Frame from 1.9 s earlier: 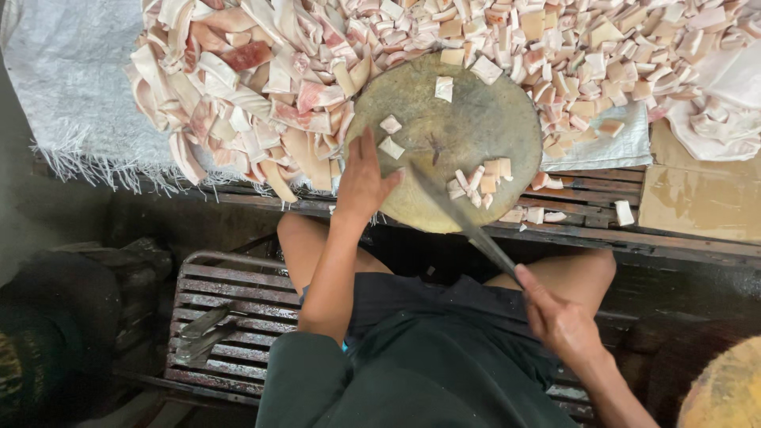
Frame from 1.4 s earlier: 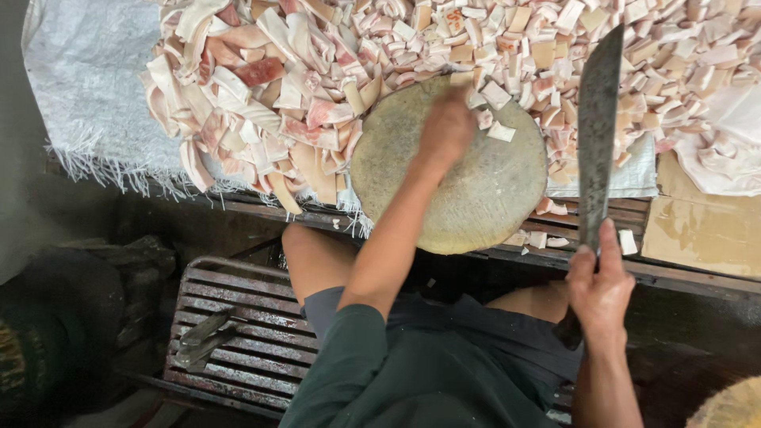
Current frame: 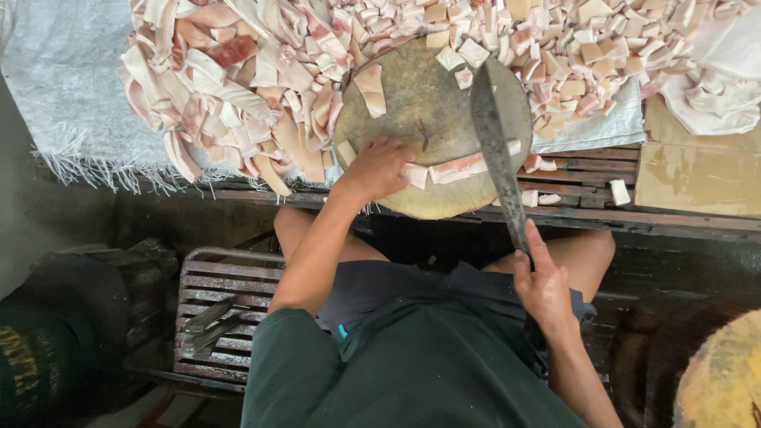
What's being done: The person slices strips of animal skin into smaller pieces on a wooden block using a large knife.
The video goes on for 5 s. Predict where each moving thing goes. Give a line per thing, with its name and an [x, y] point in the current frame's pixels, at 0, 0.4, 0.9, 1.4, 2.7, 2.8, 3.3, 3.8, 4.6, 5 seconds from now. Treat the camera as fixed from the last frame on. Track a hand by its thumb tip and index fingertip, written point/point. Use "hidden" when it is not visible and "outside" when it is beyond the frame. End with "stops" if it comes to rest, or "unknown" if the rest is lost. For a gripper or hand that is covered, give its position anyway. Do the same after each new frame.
large machete knife: [505, 190] [444, 187] [507, 168] [476, 190] [512, 164] [452, 194] [582, 167] [553, 208] [520, 167] [493, 189]
long pink and white skin strip: [446, 172] [438, 171] [446, 171] [432, 182] [424, 178] [426, 179] hidden hidden hidden hidden
left hand: [402, 180]/[411, 158] [402, 185]/[399, 167] [448, 188]/[444, 166] [417, 200]/[418, 181] [426, 192]/[417, 170] [425, 196]/[415, 175] [488, 118]/[500, 96] [478, 109]/[475, 104] [431, 200]/[429, 175] [426, 207]/[425, 192]
right hand: [521, 254]/[534, 220] [481, 262]/[478, 227] [524, 239]/[532, 205] [524, 271]/[527, 237] [528, 268]/[545, 236] [507, 275]/[510, 235] [566, 244]/[591, 207] [562, 272]/[583, 240] [540, 249]/[550, 216] [533, 276]/[533, 241]

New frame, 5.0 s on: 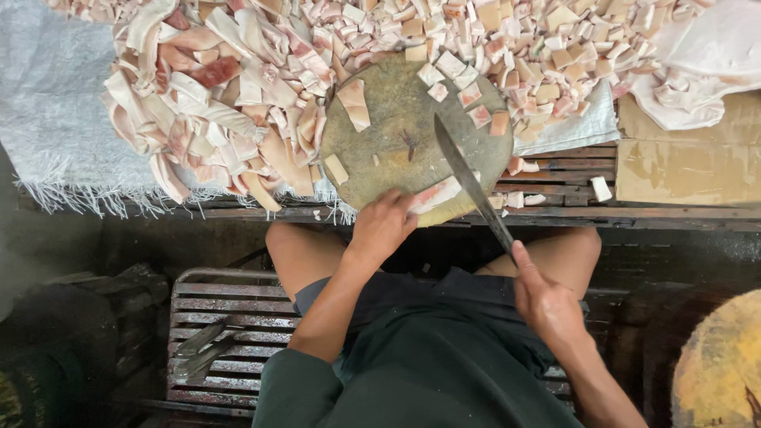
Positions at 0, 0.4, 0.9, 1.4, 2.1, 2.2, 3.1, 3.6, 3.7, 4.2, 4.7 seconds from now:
large machete knife: [477, 194] [461, 199] [449, 199] [456, 191] [442, 228] [460, 194] [522, 171] [501, 172] [542, 157] [488, 165] [496, 173]
tapered pink skin piece: [354, 105] [354, 105] [354, 105] [354, 105] [354, 105] [354, 105] [394, 116] [436, 191] [434, 189] [432, 185] [440, 186]
small tan rectangular skin piece: [337, 169] [337, 169] [337, 169] [337, 169] [337, 169] [330, 169] [461, 107] stops
left hand: [413, 215]/[410, 201] [415, 213]/[412, 197] [414, 210]/[411, 193] [415, 207]/[410, 191] [347, 178]/[321, 161] [340, 179]/[315, 169] [392, 130]/[386, 114] [427, 212]/[427, 189] [425, 210]/[423, 189] [427, 207]/[423, 194] [426, 202]/[431, 190]
right hand: [521, 277]/[519, 243] [505, 280]/[501, 243] [500, 275]/[493, 239] [501, 278]/[498, 245] [510, 291]/[502, 255] [519, 263]/[507, 232] [534, 242]/[545, 213] [526, 263]/[537, 231] [545, 265]/[563, 243] [523, 264]/[526, 229] [525, 262]/[535, 229]

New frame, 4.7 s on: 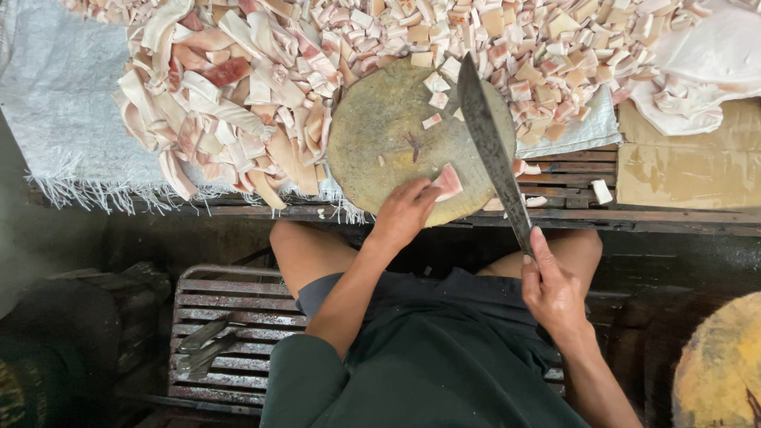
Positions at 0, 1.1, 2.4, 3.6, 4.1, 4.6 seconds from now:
large machete knife: [501, 172] [455, 191] [519, 146] [486, 142] [449, 157] [545, 66]
thick white skin strip: hidden hidden hidden [256, 54] [288, 77] [275, 57]
red-streaked skin strip: hidden hidden hidden [287, 103] [310, 125] [312, 132]
left hand: [431, 201]/[436, 189] [430, 210]/[425, 202] [340, 116]/[284, 90] [272, 84]/[240, 46] [301, 98]/[278, 75] [277, 69]/[263, 53]
right hand: [528, 260]/[539, 227] [502, 279]/[499, 239] [536, 219]/[538, 186] [496, 197]/[504, 165] [490, 214]/[494, 182] [562, 132]/[569, 102]

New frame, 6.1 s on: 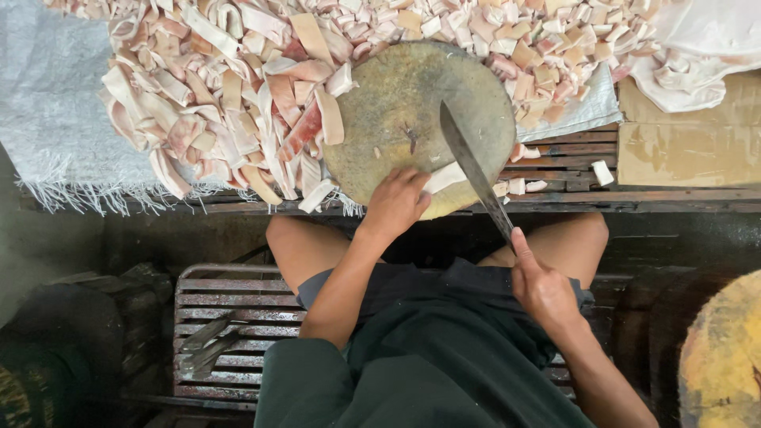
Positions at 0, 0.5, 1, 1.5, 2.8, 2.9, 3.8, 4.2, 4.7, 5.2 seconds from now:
large machete knife: [479, 184] [461, 180] [458, 187] [464, 177] [509, 162] [524, 150] [477, 164] [453, 188] [447, 191] [460, 196]
thick white skin strip: [441, 178] [433, 180] [426, 185] [421, 184] hidden hidden hidden hidden hidden hidden
red-streaked skin strip: [303, 127] [303, 127] [303, 127] [303, 127] [441, 183] [440, 190] [440, 177] [443, 178] [436, 181] hidden
left hand: [428, 196]/[427, 175] [428, 194]/[422, 174] [428, 196]/[418, 181] [414, 194]/[403, 177] [419, 210]/[426, 181] [419, 216]/[421, 184] [424, 202]/[421, 193] [426, 198]/[421, 189] [428, 203]/[419, 191] [364, 137]/[329, 122]
right hand: [517, 264]/[519, 229] [514, 265]/[507, 230] [513, 269]/[508, 233] [514, 263]/[513, 228] [532, 249]/[549, 212] [542, 255]/[556, 223] [523, 260]/[522, 225] [508, 267]/[501, 230] [505, 276]/[495, 239] [525, 267]/[514, 237]

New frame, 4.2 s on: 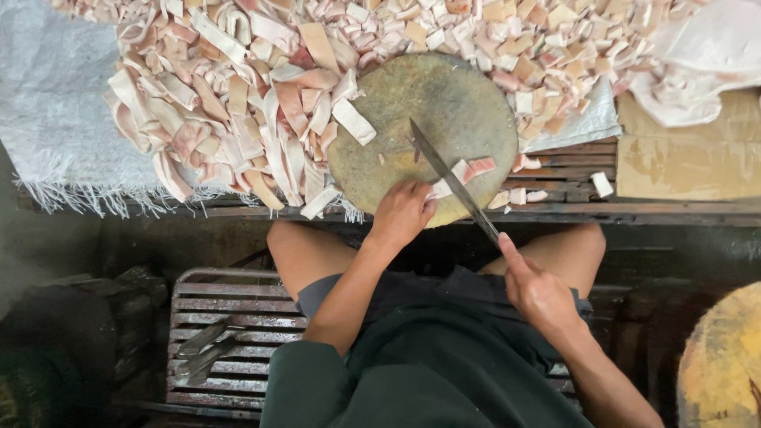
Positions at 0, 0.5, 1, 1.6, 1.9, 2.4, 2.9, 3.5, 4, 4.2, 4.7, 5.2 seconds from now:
large machete knife: [459, 190] [454, 193] [466, 199] [541, 158] [517, 151] [496, 174] [495, 171] [503, 165] [556, 148] [544, 150] [516, 172] [427, 160]
short white skin strip: [353, 121] [353, 121] [355, 113] [444, 149] [460, 181] [450, 183] [443, 185] [442, 186] hidden hidden hidden hidden
white skin strip with pink end: hidden hidden hidden hidden hidden hidden hidden hidden hidden hidden [433, 161] [395, 185]
wide pink skin strip: hidden hidden hidden hidden hidden hidden hidden hidden hidden hidden [397, 133] [381, 127]
left hand: [432, 200]/[428, 190] [434, 205]/[426, 193] [372, 137]/[339, 122] [429, 151]/[428, 139] [443, 201]/[441, 175] [440, 197]/[435, 182] [440, 196]/[432, 183] [423, 189]/[416, 167] [307, 105]/[278, 85] [314, 100]/[295, 89] [429, 196]/[444, 179] [388, 205]/[391, 189]
right hand: [512, 270]/[506, 233] [509, 279]/[500, 242] [528, 271]/[518, 240] [557, 234]/[569, 203] [540, 255]/[552, 220] [533, 270]/[536, 234] [532, 272]/[534, 234] [535, 256]/[543, 223] [573, 227]/[577, 194] [564, 228]/[574, 198] [539, 249]/[551, 217] [483, 230]/[476, 194]

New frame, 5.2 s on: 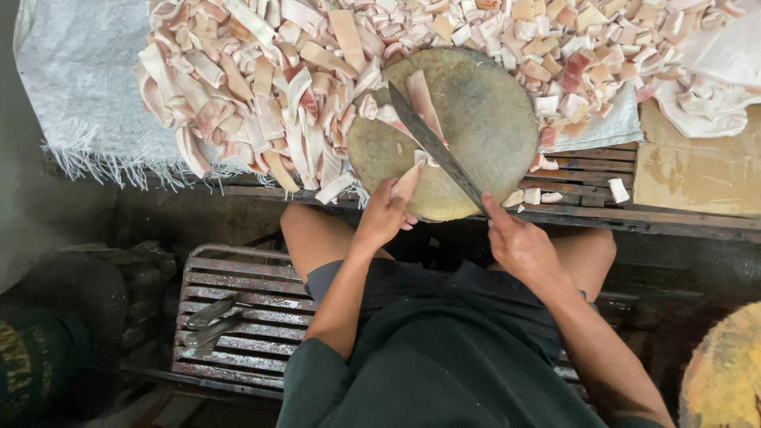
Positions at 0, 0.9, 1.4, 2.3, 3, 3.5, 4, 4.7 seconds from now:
large machete knife: [442, 157] [483, 148] [541, 142] [493, 174] [505, 149] [478, 194] [463, 187] [454, 193]
white skin strip with pink end: [408, 181] [425, 155] [447, 178] [436, 188] [446, 176] [440, 186] [444, 178] [446, 182]
wide pink skin strip: [398, 121] [452, 85] [465, 70] stops
pale pink skin strip: [423, 105] [463, 94] [483, 99] stops
left hand: [400, 200]/[403, 184] [406, 192]/[423, 155] [422, 204]/[421, 182] [421, 202]/[421, 189] [427, 196]/[426, 186] stops
right hand: [494, 229]/[489, 193] [524, 224]/[522, 192] [553, 251]/[568, 217] [534, 272]/[534, 235] [535, 262]/[548, 230] [521, 272]/[518, 238] [512, 273]/[507, 238] [507, 279]/[503, 247]

